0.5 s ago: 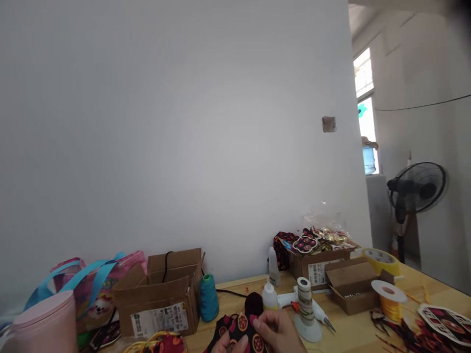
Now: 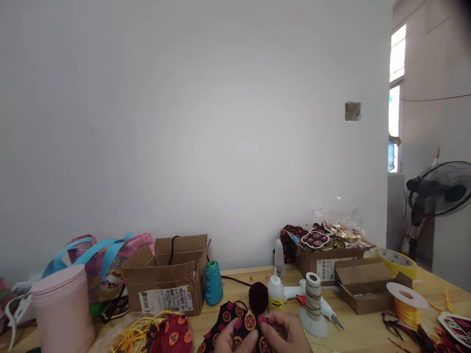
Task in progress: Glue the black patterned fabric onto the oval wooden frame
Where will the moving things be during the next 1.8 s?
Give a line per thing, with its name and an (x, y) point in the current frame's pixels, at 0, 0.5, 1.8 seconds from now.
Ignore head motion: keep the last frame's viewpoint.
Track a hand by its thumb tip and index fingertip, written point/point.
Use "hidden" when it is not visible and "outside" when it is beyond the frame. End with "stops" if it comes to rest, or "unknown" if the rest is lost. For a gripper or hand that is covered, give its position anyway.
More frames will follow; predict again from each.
black patterned fabric piece: (253, 333) (253, 333) (266, 329)
right hand: (261, 320)/(257, 330) (263, 320)/(264, 328) (273, 307)/(275, 316)

